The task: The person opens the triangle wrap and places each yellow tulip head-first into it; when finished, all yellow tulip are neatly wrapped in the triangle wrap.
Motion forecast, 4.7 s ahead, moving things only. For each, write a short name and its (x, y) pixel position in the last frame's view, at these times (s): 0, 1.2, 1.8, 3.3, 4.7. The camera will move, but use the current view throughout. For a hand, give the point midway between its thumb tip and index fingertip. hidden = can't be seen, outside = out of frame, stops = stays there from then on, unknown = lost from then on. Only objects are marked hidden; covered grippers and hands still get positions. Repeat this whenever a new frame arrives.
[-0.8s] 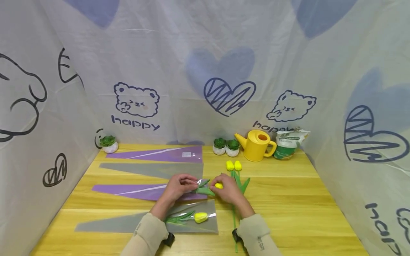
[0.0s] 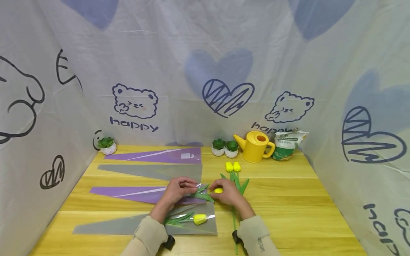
yellow artificial tulip: (200, 194) (199, 195) (197, 195) (194, 192) (190, 194)
right hand: (209, 189) (220, 188) (217, 186) (213, 182) (205, 186)

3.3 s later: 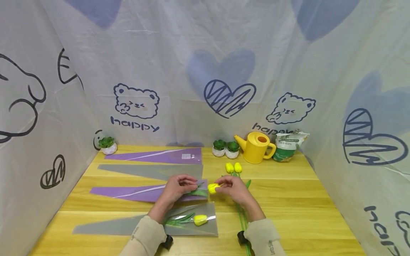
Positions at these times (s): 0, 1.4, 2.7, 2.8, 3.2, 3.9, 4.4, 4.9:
yellow artificial tulip: (195, 193) (190, 195) (189, 196) (189, 196) (189, 197) (185, 195) stops
right hand: (213, 183) (205, 187) (205, 186) (205, 185) (208, 181) (205, 185) stops

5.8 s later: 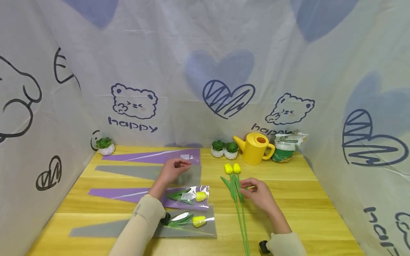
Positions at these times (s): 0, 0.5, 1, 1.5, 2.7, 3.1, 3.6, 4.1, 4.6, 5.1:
left hand: (190, 164) (193, 170) (193, 174) (193, 174) (192, 172) stops
right hand: (237, 183) (241, 198) (237, 202) stops

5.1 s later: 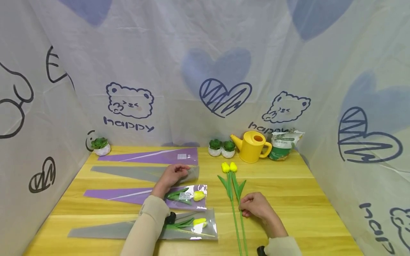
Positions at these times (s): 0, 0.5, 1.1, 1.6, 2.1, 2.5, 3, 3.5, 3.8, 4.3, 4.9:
yellow artificial tulip: (239, 202) (244, 187) (247, 184) (247, 182) (244, 179) (242, 171) (238, 168) (237, 165) (237, 166) (232, 166) (228, 163)
right hand: (236, 202) (241, 189) (243, 184) (242, 182) (239, 179) (237, 171) (233, 166) (232, 163) (231, 164) (226, 165) (222, 162)

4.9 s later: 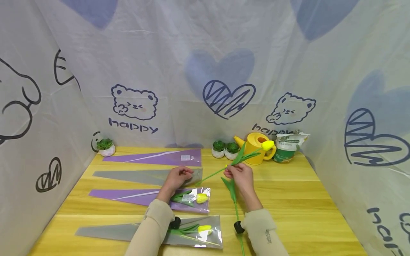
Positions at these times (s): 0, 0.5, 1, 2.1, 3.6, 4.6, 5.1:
yellow artificial tulip: (231, 165) (234, 162) (234, 163) (227, 165) (218, 171) (220, 177) (219, 177)
right hand: (226, 164) (228, 160) (228, 162) (220, 164) (212, 170) (238, 160) (242, 169)

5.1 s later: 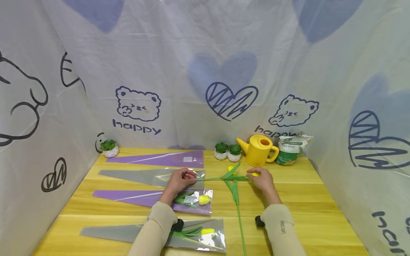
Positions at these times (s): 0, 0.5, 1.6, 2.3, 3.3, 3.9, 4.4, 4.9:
yellow artificial tulip: (221, 178) (220, 179) (205, 178) (199, 180) (199, 182) (198, 183) (195, 183) (193, 184)
grey triangular flower wrap: (158, 176) (158, 177) (164, 177) stops
left hand: (195, 176) (195, 175) (200, 172) stops
right hand: (244, 171) (244, 174) (226, 173) (214, 174) (218, 177) (216, 176) (211, 176) (208, 176)

